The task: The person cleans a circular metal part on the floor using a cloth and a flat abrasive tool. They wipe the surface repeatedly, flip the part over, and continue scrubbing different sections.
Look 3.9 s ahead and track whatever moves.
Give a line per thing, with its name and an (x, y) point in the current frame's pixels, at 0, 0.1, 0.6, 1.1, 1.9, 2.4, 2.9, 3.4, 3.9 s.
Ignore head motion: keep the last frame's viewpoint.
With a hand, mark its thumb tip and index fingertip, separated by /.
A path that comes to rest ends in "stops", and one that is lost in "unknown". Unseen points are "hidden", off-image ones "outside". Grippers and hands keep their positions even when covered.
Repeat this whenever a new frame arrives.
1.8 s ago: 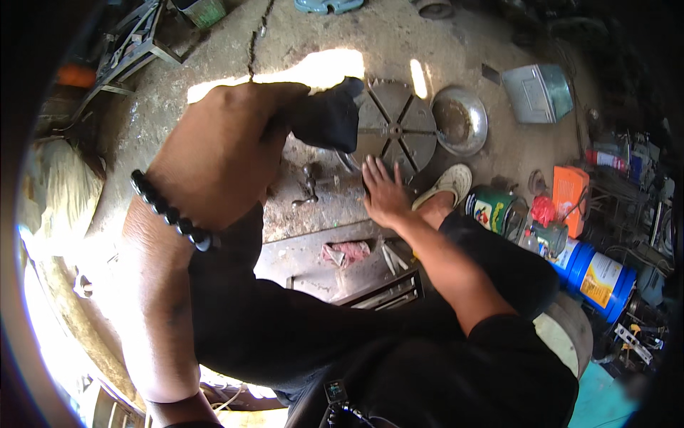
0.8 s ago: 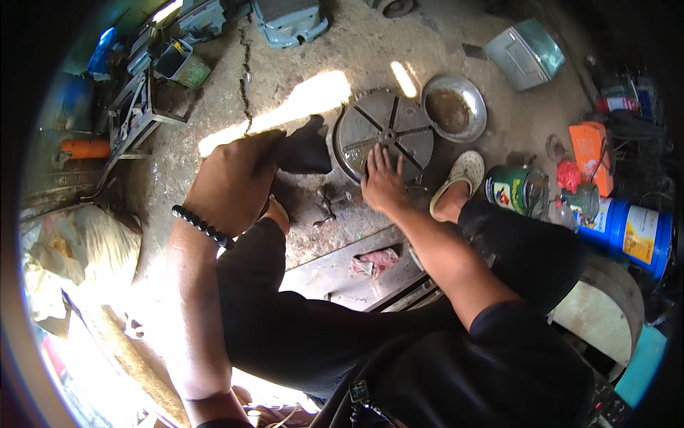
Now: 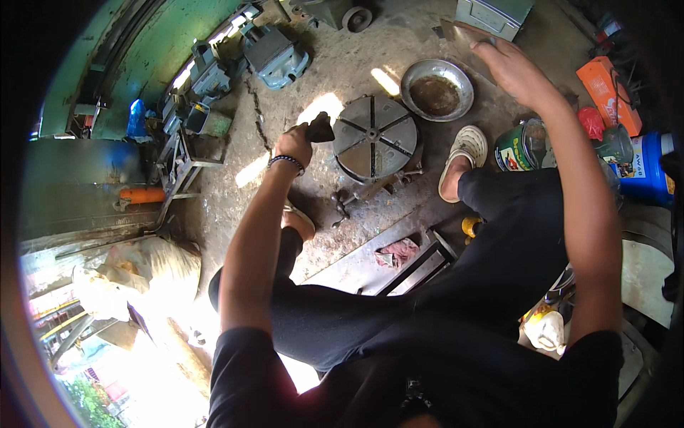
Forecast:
dark cloth rag: (320, 129) (320, 125) (334, 154) (370, 178) (344, 157) (349, 175) (339, 172) (380, 176) (382, 143)
flat abrasive sheet: (470, 45) (459, 54) (454, 57) (454, 60) (470, 65) (475, 72) (479, 68) (457, 64) (464, 65)
left hand: (306, 136)/(307, 125) (308, 132)/(311, 121) (357, 171)/(351, 155) (376, 195)/(381, 184) (360, 165)/(343, 152) (358, 187)/(346, 170) (364, 172)/(354, 157) (403, 190)/(402, 172) (399, 146)/(388, 132)
right hand: (481, 62)/(474, 44) (476, 63)/(466, 53) (477, 61)/(458, 51) (476, 63)/(458, 56) (492, 58)/(486, 66) (510, 85)/(494, 67) (506, 72)/(491, 63) (481, 56)/(470, 59) (478, 60)/(469, 67)

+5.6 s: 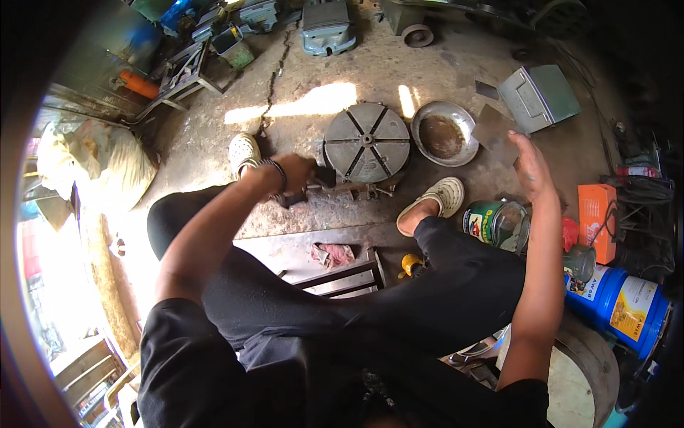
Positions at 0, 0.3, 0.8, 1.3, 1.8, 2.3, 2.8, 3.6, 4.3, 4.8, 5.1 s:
dark cloth rag: (317, 178) (277, 87) (307, 152) (330, 147) (334, 155) (276, 153) (240, 91) (225, 101) (220, 68) (247, 57) (241, 66)
flat abrasive sheet: (496, 132) (503, 136) (489, 129) (488, 139) (489, 140) (469, 124) (368, 175) (338, 180) (341, 162) (341, 166) (357, 169)
left hand: (310, 174)/(309, 170) (269, 80)/(267, 72) (330, 152)/(331, 136) (342, 164)/(338, 150) (353, 163)/(354, 146) (266, 164)/(275, 153) (232, 51)/(235, 46) (217, 56)/(227, 51) (201, 54)/(220, 52) (230, 50)/(242, 52) (224, 72)/(239, 68)
right hand: (509, 135)/(501, 132) (515, 132)/(508, 132) (502, 124)/(501, 129) (503, 135)/(496, 141) (504, 139)/(496, 143) (483, 129)/(480, 132) (377, 184)/(369, 166) (332, 199)/(340, 170) (337, 179)/(346, 153) (335, 179)/(346, 154) (349, 183)/(362, 158)

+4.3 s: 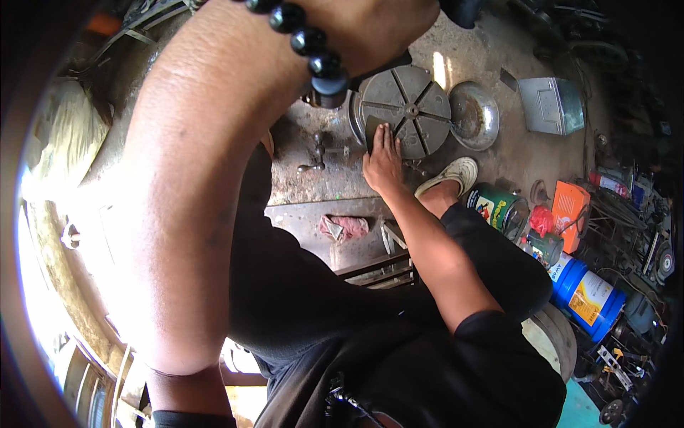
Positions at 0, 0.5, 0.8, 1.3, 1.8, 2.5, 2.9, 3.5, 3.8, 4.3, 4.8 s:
dark cloth rag: (454, 11) (454, 9) (457, 23) outside (458, 5) (463, 23) (467, 43) (424, 21) (447, 40) (425, 14) (435, 10)
flat abrasive sheet: (375, 135) (374, 139) (389, 144) hidden hidden hidden hidden (365, 129) (382, 139) (371, 146) (373, 153)
left hand: outside outside (418, 9)/(425, 13) outside (403, 10)/(407, 4) (407, 23)/(407, 13) (403, 40)/(400, 28) (391, 21)/(388, 14) (420, 22)/(422, 25) (402, 12)/(398, 9) (375, 6)/(379, 9)
right hand: (367, 153)/(383, 126) (364, 153)/(382, 127) (378, 159)/(397, 134) (358, 158)/(378, 133) (362, 143)/(381, 120) (358, 141)/(376, 117) (354, 154)/(360, 123) (351, 152)/(358, 120) (366, 157)/(374, 127) (360, 161)/(364, 130) (347, 153)/(352, 122)

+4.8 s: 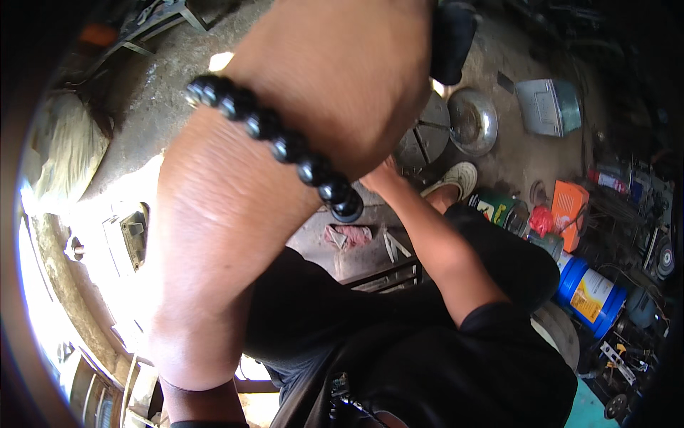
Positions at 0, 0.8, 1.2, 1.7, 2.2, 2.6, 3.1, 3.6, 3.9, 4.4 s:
dark cloth rag: (453, 43) (428, 41) (454, 57) (447, 51) (430, 71) (396, 127) (370, 144) (370, 120) (365, 123) (383, 128)
flat abrasive sheet: (379, 161) (382, 172) (395, 173) (382, 143) (448, 158) (567, 188) (565, 187) (568, 210) (568, 207) (562, 212)
left hand: (397, 38)/(398, 37) (396, 53)/(394, 43) (427, 54)/(422, 47) (430, 40)/(419, 36) (422, 58)/(421, 53) (392, 123)/(387, 119) (367, 171)/(376, 156) (366, 139)/(372, 121) (363, 145)/(368, 124) (383, 135)/(382, 118)
right hand: (354, 161)/(358, 131) (376, 188)/(376, 156) (388, 192)/(389, 160) (366, 163)/(367, 132) (443, 184)/(455, 151) (569, 204)/(562, 188) (570, 205)/(561, 182) (566, 233)/(561, 213) (569, 227)/(562, 206) (565, 234)/(557, 213)

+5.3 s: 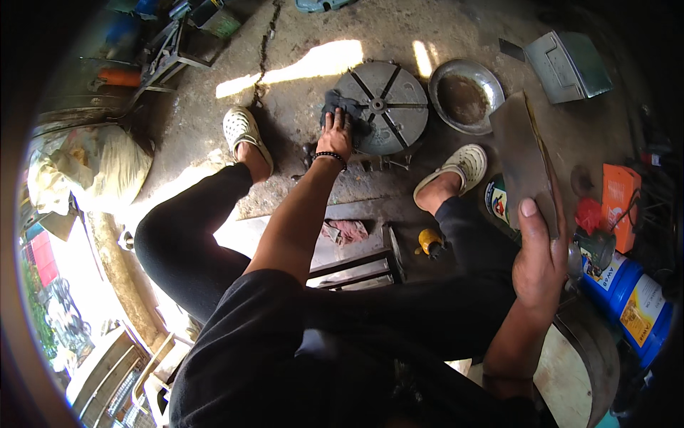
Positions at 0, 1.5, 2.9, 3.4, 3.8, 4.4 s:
dark cloth rag: (342, 113) (308, 17) (235, 77) (239, 70) (241, 82) (239, 85)
flat abrasive sheet: (526, 160) (504, 163) (357, 77) (348, 100) (357, 85) (358, 93)
left hand: (343, 133)/(346, 114) (295, 2)/outside (220, 59)/(228, 43) (222, 58)/(229, 40) (228, 68)/(235, 50) (224, 74)/(227, 57)
right hand: (531, 199)/(530, 150) (508, 193)/(507, 144) (366, 76)/(351, 78) (355, 117)/(341, 121) (367, 89)/(353, 92) (369, 99)/(357, 103)

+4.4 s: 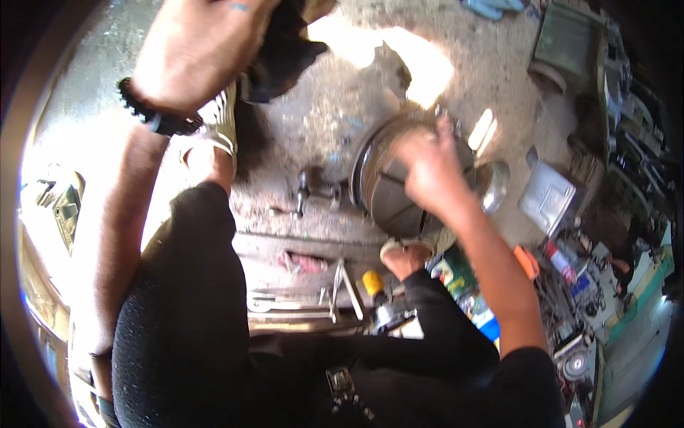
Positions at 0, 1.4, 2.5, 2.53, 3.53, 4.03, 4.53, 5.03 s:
dark cloth rag: (282, 53) (315, 51) (281, 49) (279, 49) (390, 109) (313, 61) (276, 10) (281, 6)
flat abrasive sheet: (411, 144) (427, 142) (429, 136) (431, 137) (490, 166) (465, 148) (448, 110) (494, 68)
left hand: outside outside (293, 4)/outside (295, 3)/outside (350, 99)/(375, 86) (315, 43)/(326, 39) (286, 2)/outside (476, 75)/(503, 67)
right hand: (422, 169)/(401, 153) (434, 162)/(410, 141) (440, 159)/(416, 141) (440, 161)/(418, 142) (501, 179)/(503, 166) (478, 159)/(477, 147) (455, 128)/(450, 120) (479, 136)/(476, 129)

